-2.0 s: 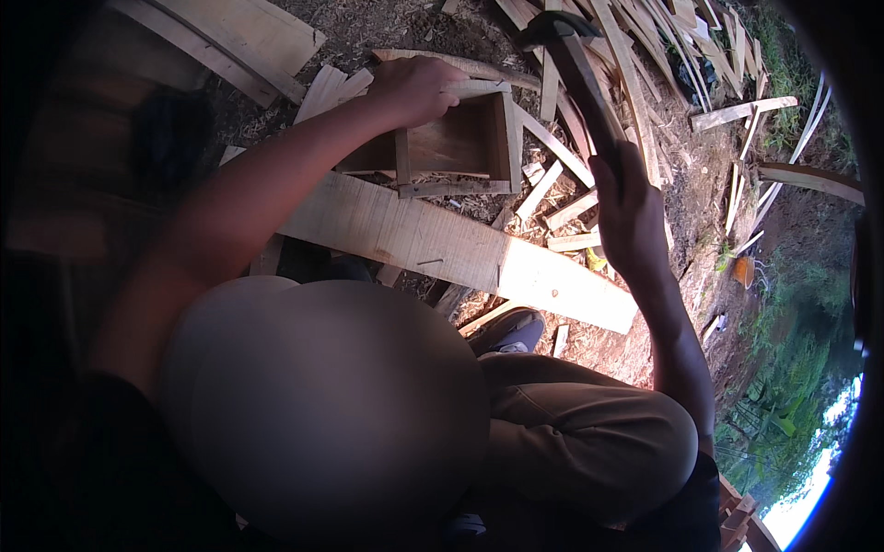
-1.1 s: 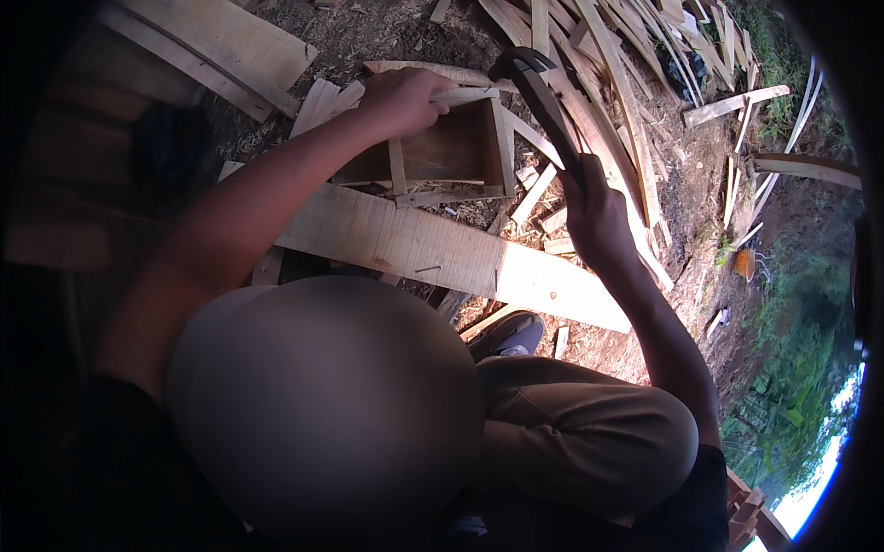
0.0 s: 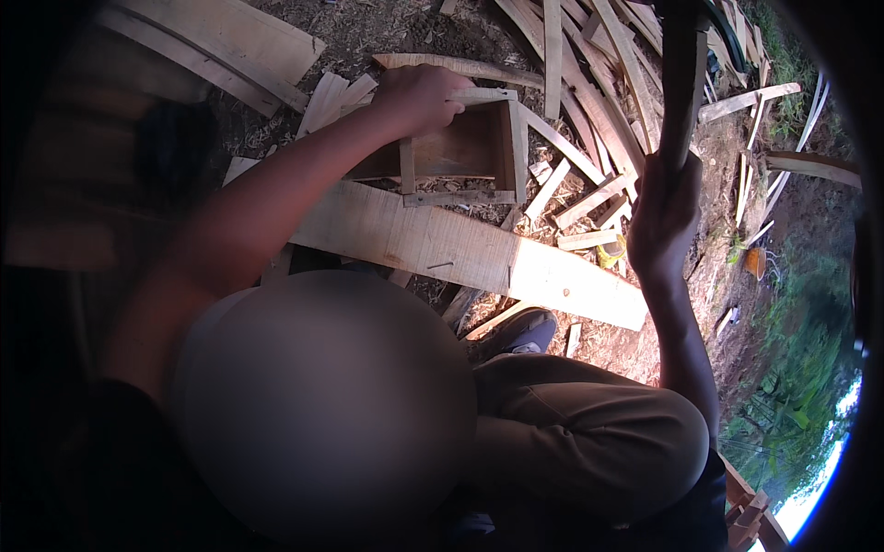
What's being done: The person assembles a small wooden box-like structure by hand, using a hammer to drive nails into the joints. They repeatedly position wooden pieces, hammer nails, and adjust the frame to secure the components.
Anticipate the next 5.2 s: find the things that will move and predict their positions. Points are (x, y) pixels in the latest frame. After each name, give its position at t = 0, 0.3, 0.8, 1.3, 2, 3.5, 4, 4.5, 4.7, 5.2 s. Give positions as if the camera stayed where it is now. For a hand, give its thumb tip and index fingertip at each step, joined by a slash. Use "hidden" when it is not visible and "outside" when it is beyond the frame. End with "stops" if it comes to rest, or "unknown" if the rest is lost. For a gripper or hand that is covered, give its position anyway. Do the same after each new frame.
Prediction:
claw hammer with wooden handle: (680, 83) (606, 120) (555, 144) (531, 154) (621, 158) (621, 158) (621, 158) (621, 158) (621, 158) (649, 170)
small wooden box frame: (463, 148) (464, 147) (421, 155) (443, 177) (517, 162) (501, 192) (479, 243) (476, 228) (432, 190) (394, 100)
left hand: (458, 107)/(466, 88) (459, 110)/(468, 88) (407, 114)/(451, 100) (419, 139)/(462, 120) (495, 155)/(479, 123) (479, 160)/(507, 91) (474, 216)/(473, 187) (457, 193)/(455, 182) (419, 157)/(416, 129) (386, 92)/(384, 37)
right hand: (647, 158)/(653, 150) (604, 177)/(607, 175) (546, 204)/(561, 181) (519, 217)/(535, 180) (518, 242)/(523, 202) (545, 219)/(527, 166) (527, 230)/(495, 182) (517, 201)/(505, 147) (530, 187)/(554, 138) (550, 199)/(554, 188)

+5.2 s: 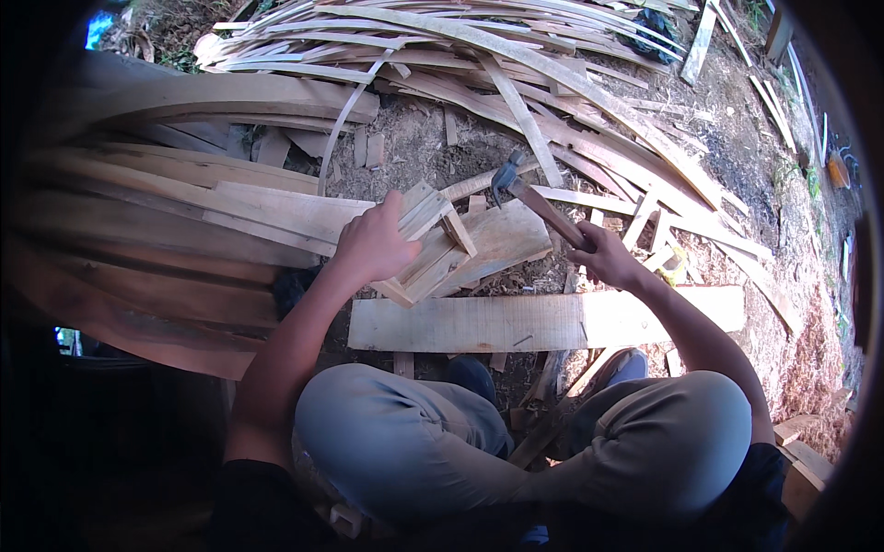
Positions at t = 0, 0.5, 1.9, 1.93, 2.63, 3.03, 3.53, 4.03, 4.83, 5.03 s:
claw hammer with wooden handle: (544, 210) (542, 177) (639, 202) (640, 200) (528, 289) (531, 309) (537, 318) (544, 316) (555, 318) (552, 317)
small wooden box frame: (418, 244) (438, 207) (422, 254) (427, 254) (438, 330) (440, 340) (445, 344) (459, 353) stops
left hand: (409, 244)/(395, 208) (422, 198)/(389, 178) (404, 246)/(391, 218) (409, 249)/(400, 221) (448, 300)/(434, 299) (452, 313)/(437, 310) (458, 321)/(442, 315) (469, 324)/(456, 319) (464, 326)/(468, 323) (462, 324)/(465, 321)
right hand: (571, 255)/(574, 244) (519, 232)/(528, 242) (614, 240)/(624, 235) (615, 241)/(623, 234) (576, 313)/(578, 295) (567, 337)/(567, 318) (585, 339)/(589, 325) (599, 340)/(613, 346) (607, 343)/(607, 363) (602, 345)/(609, 360)

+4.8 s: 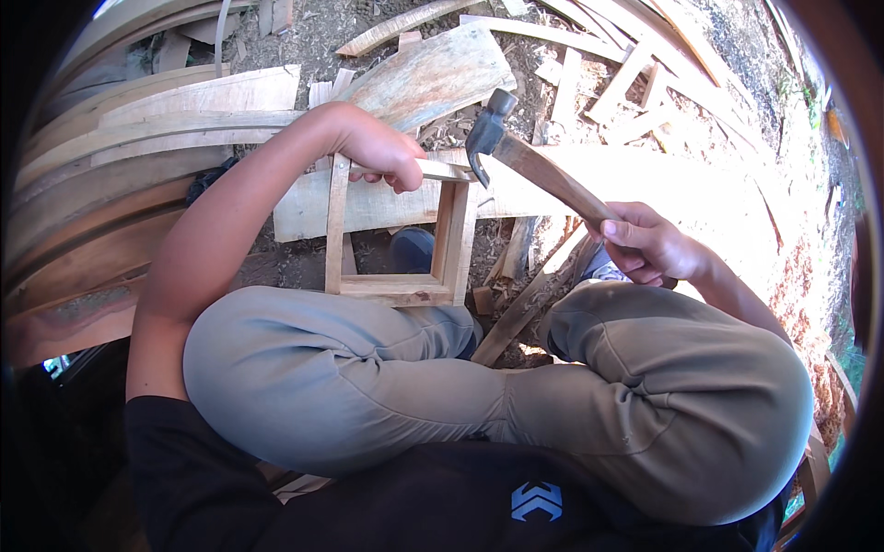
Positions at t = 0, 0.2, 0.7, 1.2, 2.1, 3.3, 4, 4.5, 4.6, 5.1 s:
claw hammer with wooden handle: (547, 175) (539, 173) (611, 33) (548, 26) (514, 71) outside outside outside (483, 17) (488, 3)
small wooden box frame: (401, 229) (396, 229) (387, 176) (414, 87) (431, 98) stops
left hand: (399, 193)/(408, 187) (396, 190)/(403, 184) (364, 143)/(381, 137) (386, 71)/(396, 64) (412, 65)/(413, 38) (417, 64)/(407, 52) stops
right hand: (605, 217)/(602, 243) (599, 219)/(605, 239) (583, 97)/(606, 114) (543, 92)/(563, 71) (481, 122)/(517, 104) (559, 18)/outside (539, 49)/(544, 26) (537, 45)/(547, 27) (539, 60)/(544, 40) (539, 55)/(550, 40)

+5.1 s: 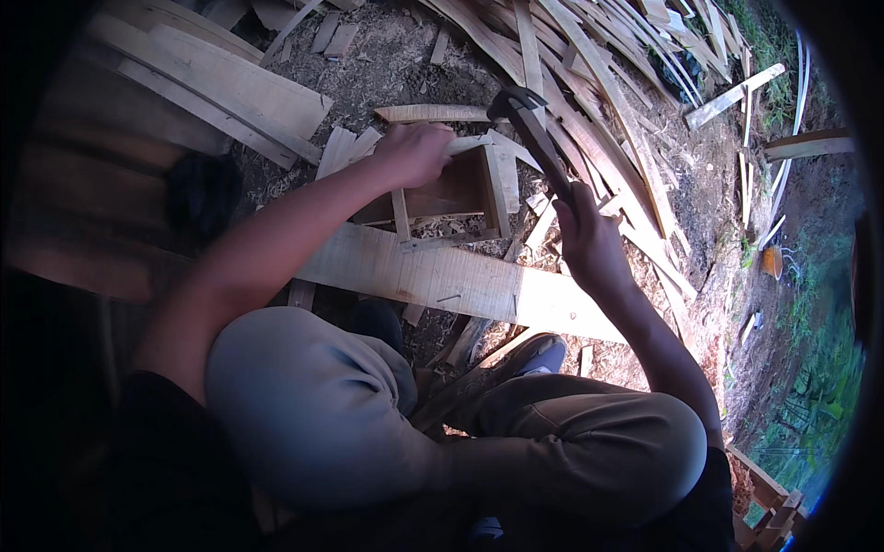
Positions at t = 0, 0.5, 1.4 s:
claw hammer with wooden handle: (541, 146) (619, 105) (539, 158)
right hand: (559, 203)/(570, 193) (579, 192)/(591, 178) (555, 209)/(567, 200)

